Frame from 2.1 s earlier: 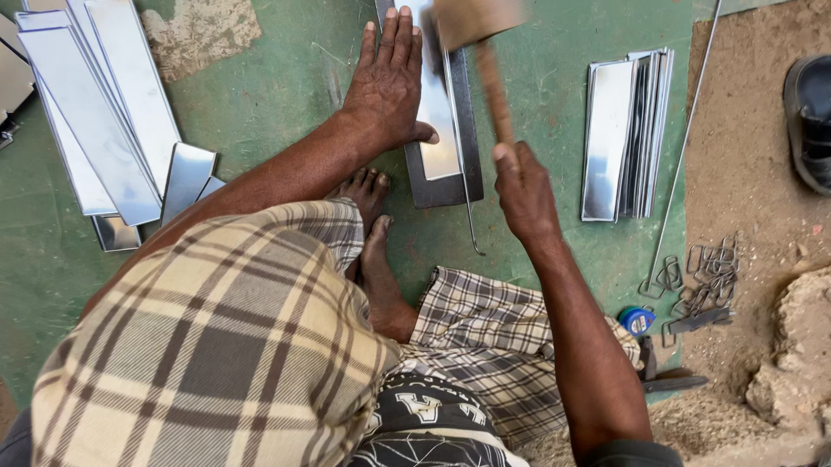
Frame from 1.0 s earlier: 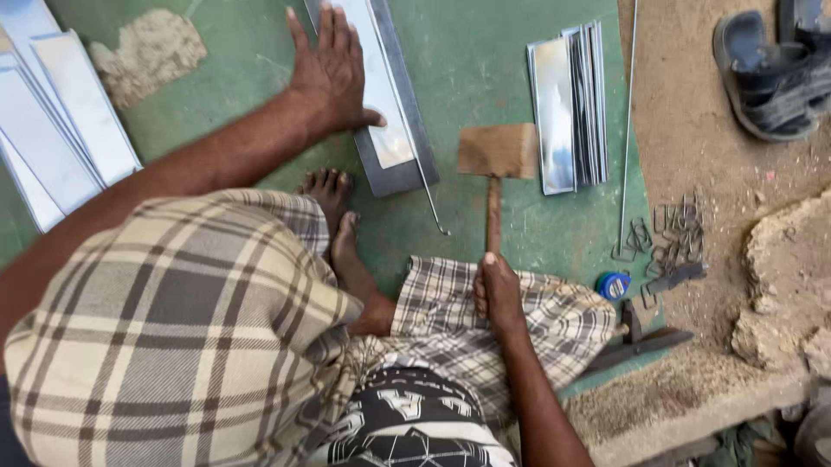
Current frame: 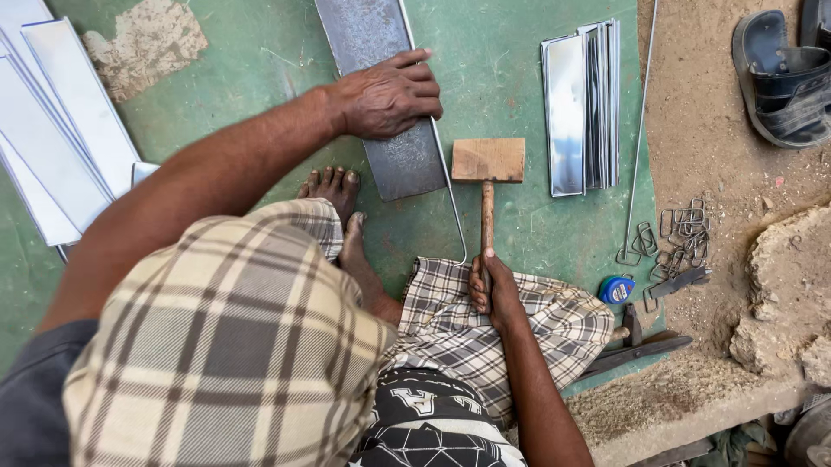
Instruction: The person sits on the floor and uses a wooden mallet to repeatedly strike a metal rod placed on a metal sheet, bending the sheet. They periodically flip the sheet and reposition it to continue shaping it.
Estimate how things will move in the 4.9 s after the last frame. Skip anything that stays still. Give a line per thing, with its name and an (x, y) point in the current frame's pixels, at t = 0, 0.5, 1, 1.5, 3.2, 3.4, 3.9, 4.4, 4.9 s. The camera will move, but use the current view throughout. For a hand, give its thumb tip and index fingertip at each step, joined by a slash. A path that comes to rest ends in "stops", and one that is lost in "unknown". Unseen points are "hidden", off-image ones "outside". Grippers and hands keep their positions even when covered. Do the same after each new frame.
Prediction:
wooden mallet: (488, 182) (651, 258) (486, 164) (570, 120) (482, 53) (543, 87) (523, 127) (494, 194) (527, 116)
thin hooked metal rod: (434, 127) (431, 122) (432, 124) (432, 119) (434, 135) (431, 120) (431, 121) (431, 123) (437, 109)
shiny metal sheet strip: (415, 58) (419, 61) (418, 65) (420, 62) (418, 67) (418, 65) (422, 83) (425, 99) (432, 89)
left hand: (424, 120)/(435, 117) (420, 103)/(434, 98) (421, 101)/(433, 97) (425, 111)/(440, 101) (432, 149)/(443, 142) (430, 102)/(439, 107) unknown
right hand: (490, 249)/(475, 268) (547, 304)/(526, 287) (503, 256)/(498, 270) (542, 228)/(523, 241) (493, 162)/(488, 182) (527, 219)/(515, 229) (507, 227)/(500, 235) (505, 280)/(503, 291) (469, 218)/(484, 217)

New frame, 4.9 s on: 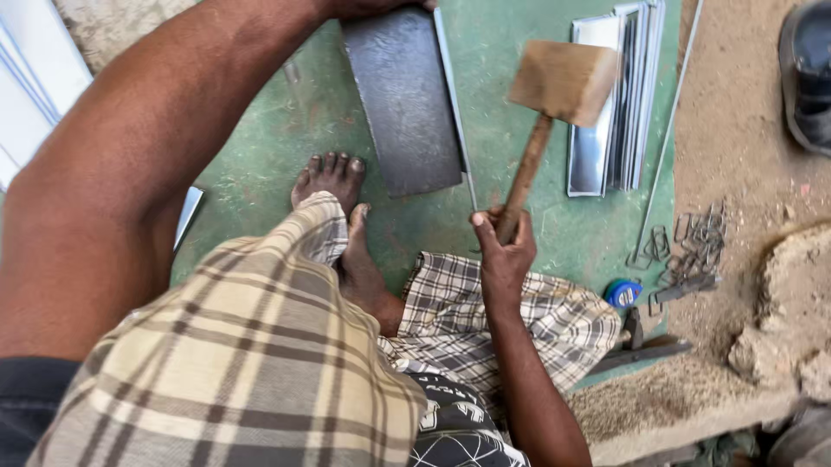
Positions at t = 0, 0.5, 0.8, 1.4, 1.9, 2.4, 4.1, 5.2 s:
wooden mallet: (551, 110) (518, 72) (477, 20) (472, 18) (597, 84) (453, 136) (494, 142) (494, 142)
thin hooked metal rod: (453, 97) (400, 108) (406, 112) (405, 108) (405, 97) (406, 99) (344, 139) (537, 163)
shiny metal sheet strip: (448, 71) (409, 61) (412, 56) (415, 59) (414, 54) (409, 42) hidden hidden
shiny metal sheet strip: (591, 130) (591, 130) (591, 130) (591, 130) (591, 130) (591, 130) (591, 130) (607, 96)
left hand: (365, 57)/(366, 44) (374, 27)/outside (403, 63)/(386, 50) (406, 62)/(381, 50) outside (377, 42)/(372, 26) outside (182, 123)/(163, 104)
right hand: (478, 217)/(494, 215) (467, 199)/(486, 196) (461, 99)/(462, 102) (461, 150)/(463, 157) (499, 233)/(489, 221) (481, 245)/(484, 253) (469, 253)/(461, 249) (581, 130)/(604, 118)

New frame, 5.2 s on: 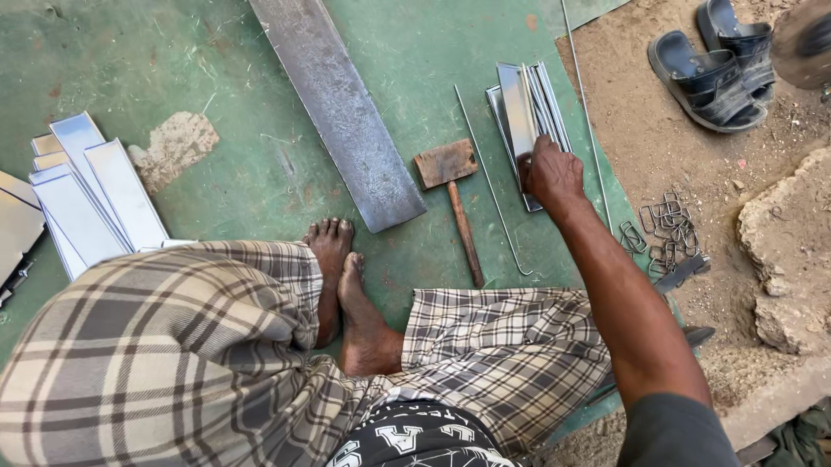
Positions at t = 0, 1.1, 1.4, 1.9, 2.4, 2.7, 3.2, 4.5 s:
wooden mallet: (451, 182) (468, 147) (457, 188) (464, 171) (414, 103) (408, 80) (394, 83) (423, 124)
thin hooked metal rod: (490, 182) (490, 182) (490, 182) (490, 182) (490, 182) (490, 182) (490, 182) (381, 146)
shiny metal sheet strip: (518, 123) (357, 118) (370, 143) (374, 148) (373, 144) (372, 143) (368, 141) (356, 123)
left hand: (211, 223)/(197, 215) (367, 157)/(325, 88) (381, 180)/(340, 107) (383, 180)/(343, 106) (385, 184)/(345, 112) (386, 182)/(346, 112) (383, 183)/(342, 112) (376, 175)/(339, 103)
right hand: (524, 162)/(539, 148) (486, 239)/(480, 247) (472, 279)/(473, 288) (465, 264)/(469, 277) (435, 200)/(447, 213) (427, 168)/(436, 182) (416, 136)/(432, 154) (413, 219)/(425, 230)

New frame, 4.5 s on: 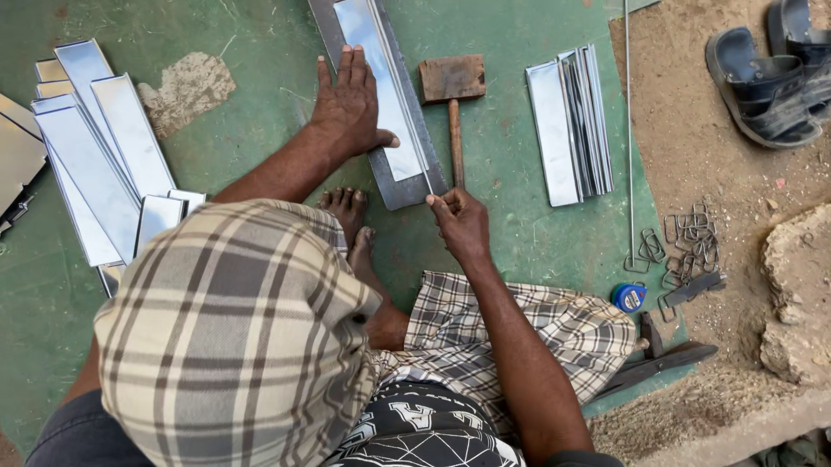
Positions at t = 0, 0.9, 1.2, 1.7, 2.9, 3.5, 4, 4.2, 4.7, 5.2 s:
wooden mallet: (453, 97) (483, 106) (417, 99) (429, 97) (439, 134) (423, 45) (423, 41) (464, 19) (483, 126) (495, 188)
thin hooked metal rod: (406, 117) (418, 141) stops
shiny metal sheet strip: (383, 88) (389, 107) (388, 104) (399, 115) (393, 115) (397, 110) (397, 111) (396, 112) (392, 113) (395, 119)
left hand: (396, 147)/(367, 64) (401, 156)/(387, 80) (396, 152)/(386, 79) (399, 149)/(389, 71) (401, 154)/(376, 63) (407, 158)/(368, 61) (405, 160)/(369, 63) (405, 160)/(369, 63) (402, 163)/(367, 68) (399, 147)/(386, 61)
right hand: (430, 198)/(441, 211) (472, 194)/(484, 191) (427, 195)/(440, 180) (442, 193)/(449, 181) (474, 227)/(486, 236) (456, 145)/(458, 164) (445, 103)/(458, 120) (455, 113)/(467, 130) (491, 231)/(493, 244) (500, 265)/(492, 286)

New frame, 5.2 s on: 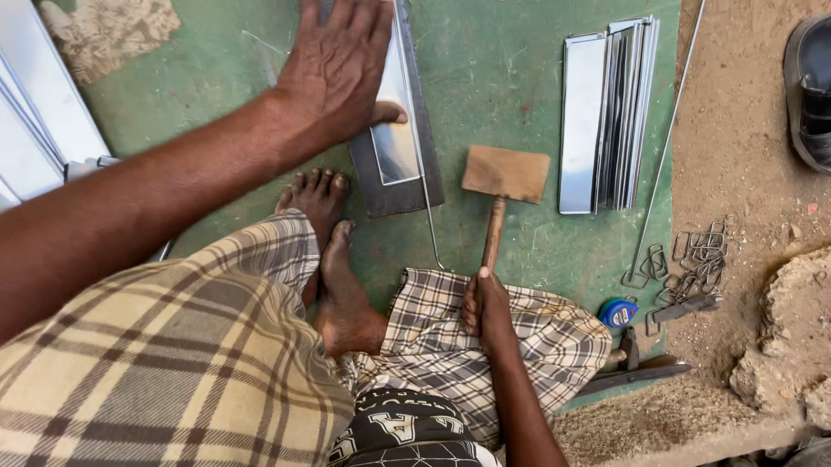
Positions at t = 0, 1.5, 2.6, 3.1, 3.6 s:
wooden mallet: (501, 195) (543, 209) (670, 65) (513, 42) (459, 59)
thin hooked metal rod: (417, 136) (439, 152) (442, 160) stops
shiny metal sheet strip: (392, 88) (432, 76) (429, 73) stops
left hand: (394, 125)/(387, 8) (423, 100)/(442, 101) (428, 164)/(453, 153) (429, 161)/(454, 152) (432, 160)/(453, 150)
right hand: (492, 266)/(479, 286) (517, 305)/(504, 312) (536, 198)/(523, 190) (495, 124)/(493, 147) (492, 180)/(491, 192)

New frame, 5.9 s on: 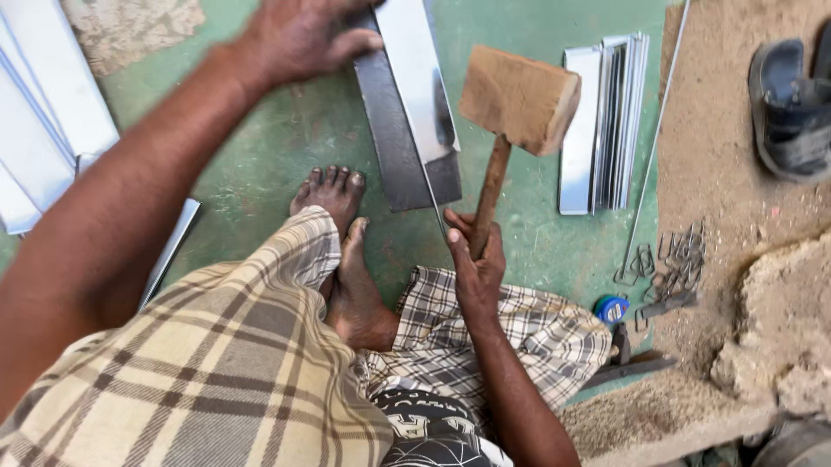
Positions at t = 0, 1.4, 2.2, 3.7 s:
wooden mallet: (509, 130) (527, 29) (533, 152) (491, 170)
thin hooked metal rod: (408, 117) (407, 112) (413, 112) (487, 175)
right hand: (457, 227)/(467, 217) (501, 191)/(486, 203) (502, 266)/(495, 269) (542, 290)/(537, 286)

